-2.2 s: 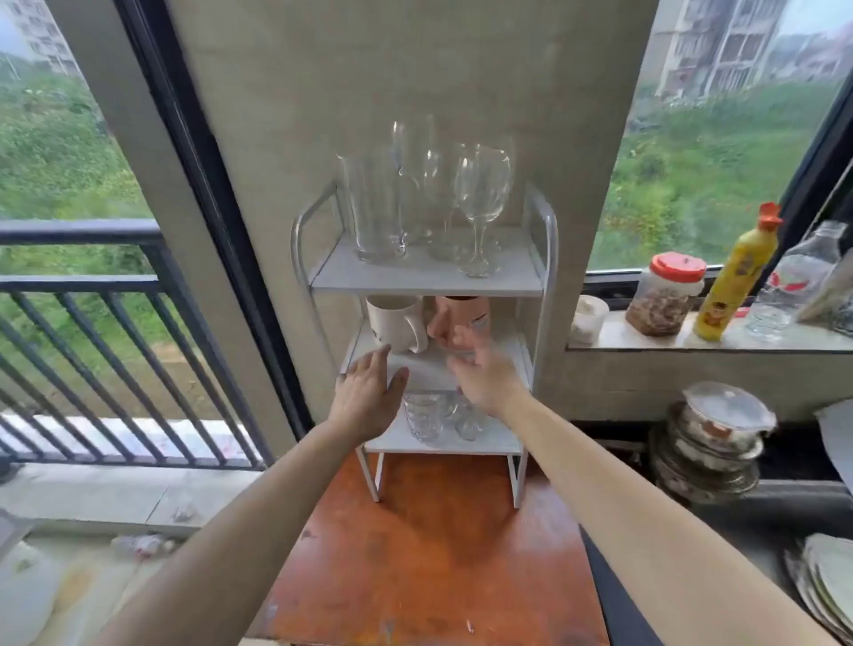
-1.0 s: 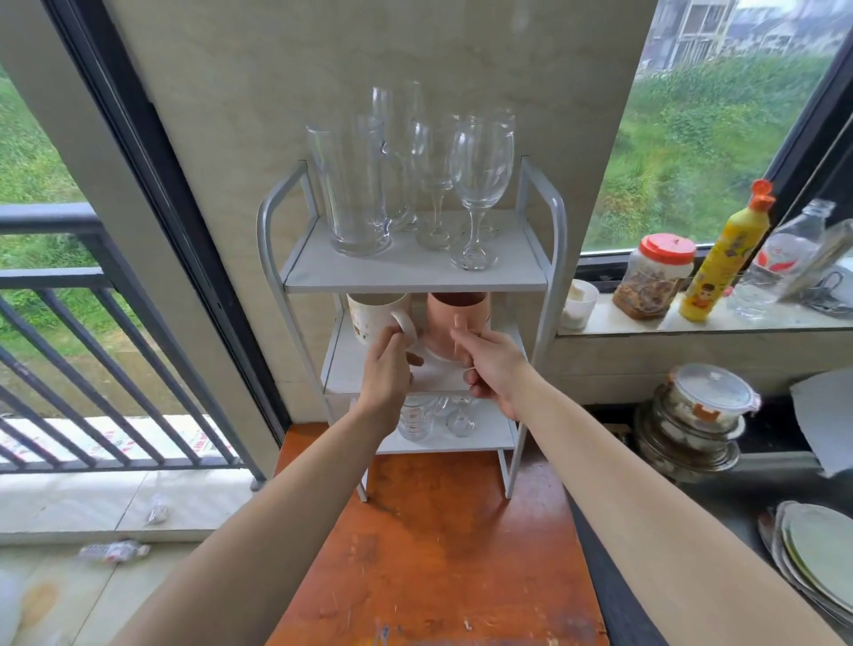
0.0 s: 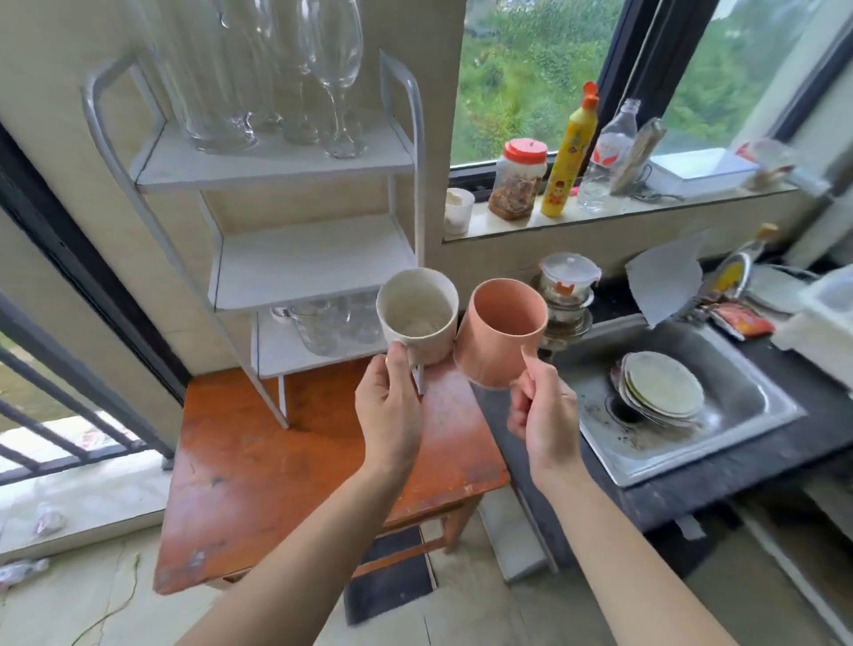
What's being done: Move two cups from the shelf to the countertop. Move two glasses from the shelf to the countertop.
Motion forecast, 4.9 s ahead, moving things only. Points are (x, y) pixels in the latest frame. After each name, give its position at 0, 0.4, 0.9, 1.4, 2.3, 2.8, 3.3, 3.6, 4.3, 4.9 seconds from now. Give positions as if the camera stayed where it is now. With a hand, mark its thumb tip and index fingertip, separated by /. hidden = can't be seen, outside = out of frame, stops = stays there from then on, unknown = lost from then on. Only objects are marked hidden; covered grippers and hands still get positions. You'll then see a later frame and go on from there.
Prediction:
white mug: (418, 316) (817, 396) outside outside hidden outside outside outside outside hidden
pink mug: (501, 330) outside outside hidden hidden outside outside outside outside hidden
left hand: (393, 343)/(412, 380) (726, 402)/(710, 448) outside outside unknown
right hand: (526, 354)/(541, 401) outside outside unknown

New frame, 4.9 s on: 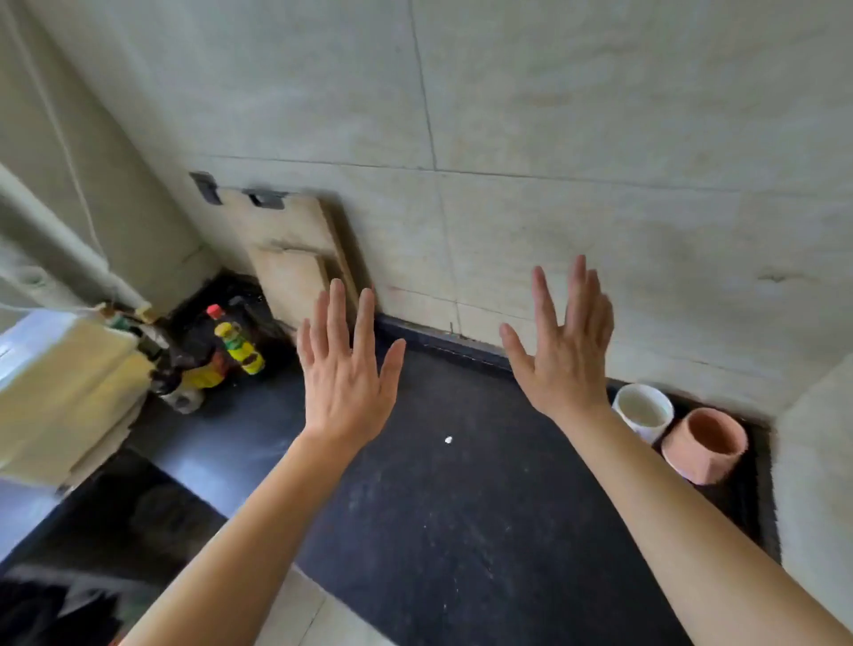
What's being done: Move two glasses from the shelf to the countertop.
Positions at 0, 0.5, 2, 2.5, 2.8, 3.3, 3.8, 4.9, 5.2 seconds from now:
left hand: (395, 340)/(363, 295) outside unknown
right hand: (506, 321)/(541, 266) outside unknown

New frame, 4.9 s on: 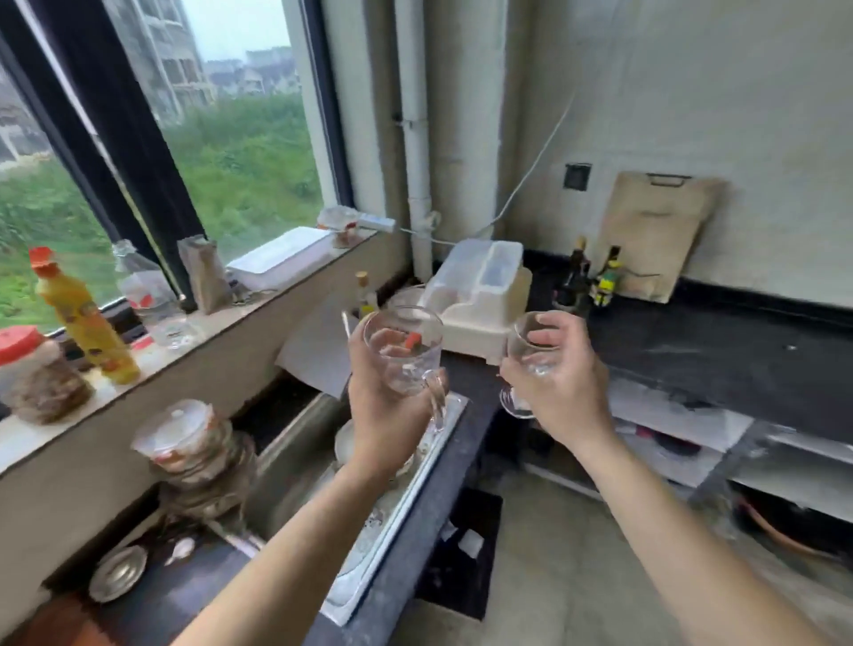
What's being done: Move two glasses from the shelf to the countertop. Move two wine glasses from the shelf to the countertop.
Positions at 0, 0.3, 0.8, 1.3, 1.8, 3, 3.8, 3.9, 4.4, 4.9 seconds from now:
tall glass mug with handle: (405, 354) (687, 354) outside outside outside outside outside outside hidden hidden
clear wine glass: (532, 353) (829, 372) outside outside outside outside outside outside hidden hidden
left hand: (442, 373)/(393, 317) (696, 390)/(661, 321) outside outside outside outside outside outside/(851, 182) (774, 235)/(733, 211) (746, 622)/outside
right hand: (501, 363)/(532, 321) (777, 372)/(820, 338) outside outside outside outside outside outside (764, 208)/(748, 176) (605, 439)/(545, 378)

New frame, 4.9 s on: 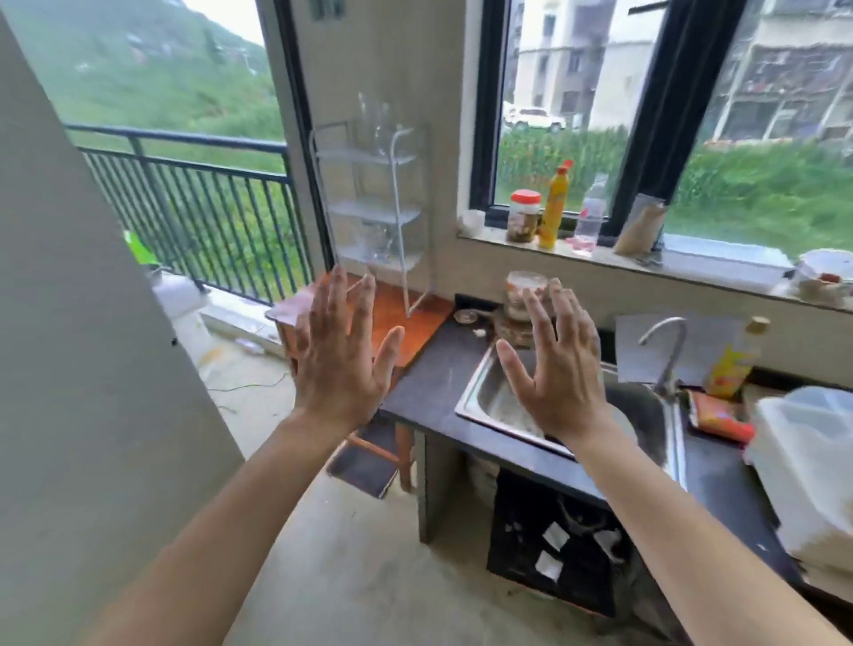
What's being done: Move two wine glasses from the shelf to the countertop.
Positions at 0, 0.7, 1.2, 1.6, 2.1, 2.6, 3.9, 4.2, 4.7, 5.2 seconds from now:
clear wine glass: (380, 131) (380, 131) (380, 131) (380, 131) (379, 126) (348, 110) (500, 225) (713, 365) hidden hidden
clear wine glass: hidden (396, 123) (396, 123) (396, 123) (396, 121) (384, 110) (543, 284) outside hidden hidden
left hand: (394, 332)/(365, 281) (295, 211)/(274, 182) (309, 166)/(297, 148) (343, 128)/(334, 112) (376, 119)/(369, 103) (348, 101)/(336, 89) (520, 232)/(534, 204) (766, 411)/(811, 347) unknown
right hand: (504, 344)/(528, 293) (354, 213)/(368, 182) (348, 172)/(366, 147) (376, 119)/(391, 89) (389, 123)/(401, 112) (372, 110)/(391, 93) (555, 281)/(601, 274) outside unknown

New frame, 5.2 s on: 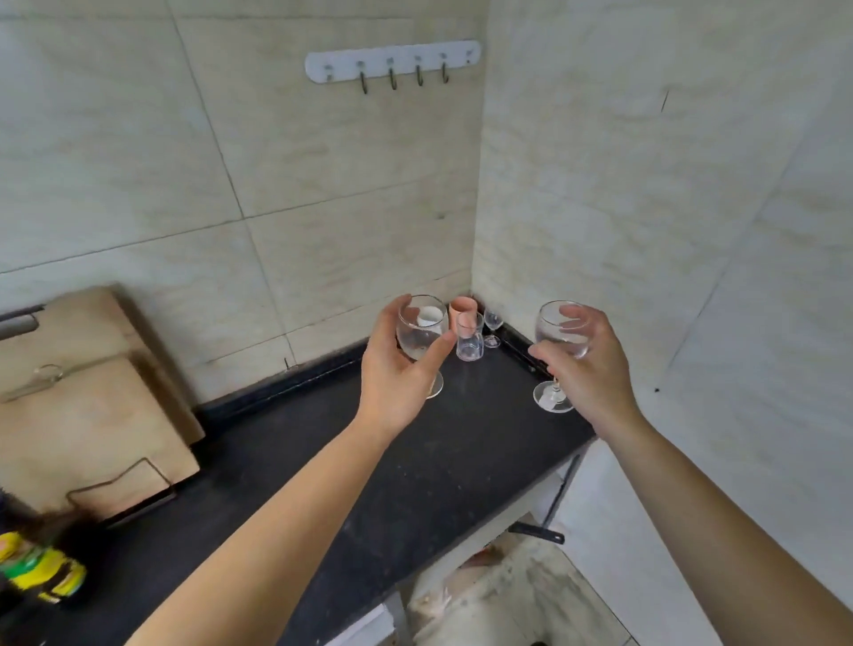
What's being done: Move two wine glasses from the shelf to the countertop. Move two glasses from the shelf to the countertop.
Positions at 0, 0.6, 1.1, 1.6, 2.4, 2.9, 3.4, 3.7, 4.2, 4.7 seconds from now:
clear wine glass: (422, 334) (467, 302) (455, 345) stops
clear wine glass: (561, 341) (537, 286) (506, 327) (499, 332) (498, 339) stops
left hand: (453, 333)/(413, 297) (490, 292)/(466, 281) (470, 339)/(451, 326) (467, 339)/(449, 328) (372, 233)/(344, 215) outside unknown
right hand: (533, 344)/(556, 309) (524, 287)/(531, 264) (496, 333)/(504, 317) (489, 333)/(494, 323) (430, 225)/(433, 203) (155, 464)/(88, 392) unknown

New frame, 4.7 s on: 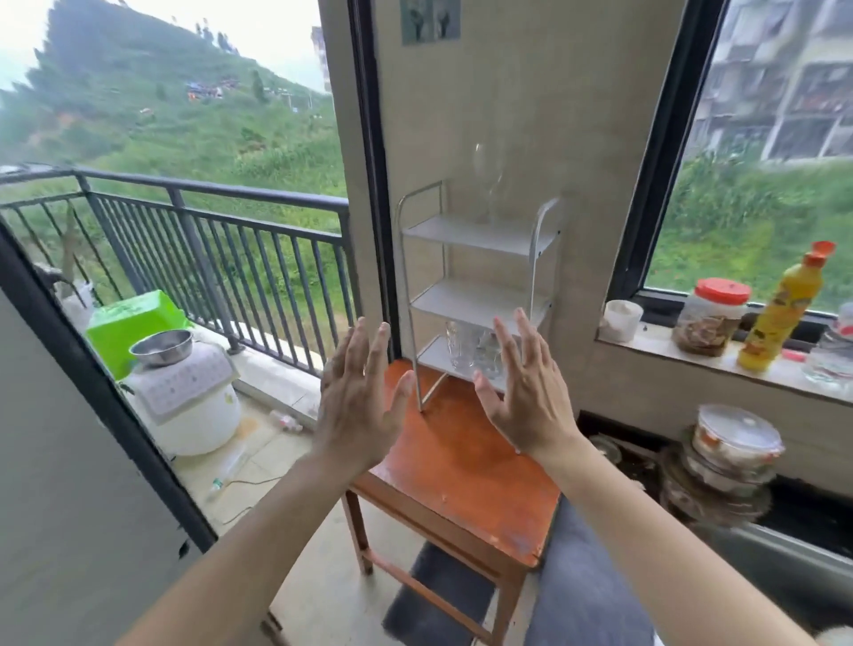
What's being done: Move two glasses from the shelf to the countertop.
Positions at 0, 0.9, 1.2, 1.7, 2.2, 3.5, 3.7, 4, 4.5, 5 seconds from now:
glass measuring cup: (462, 346) (462, 346) (462, 346) (452, 341) (427, 368) hidden hidden hidden hidden hidden
small clear stemmed glass: (488, 354) (488, 354) (488, 354) (494, 354) (488, 375) hidden hidden hidden hidden hidden
left hand: (407, 373)/(382, 326) (445, 359)/(426, 335) (467, 352)/(443, 328) (459, 345)/(446, 330) (437, 373)/(421, 348) unknown
right hand: (478, 376)/(500, 321) (484, 372)/(508, 359) (485, 363)/(517, 349) (478, 342)/(489, 348) (464, 375)/(487, 363) unknown

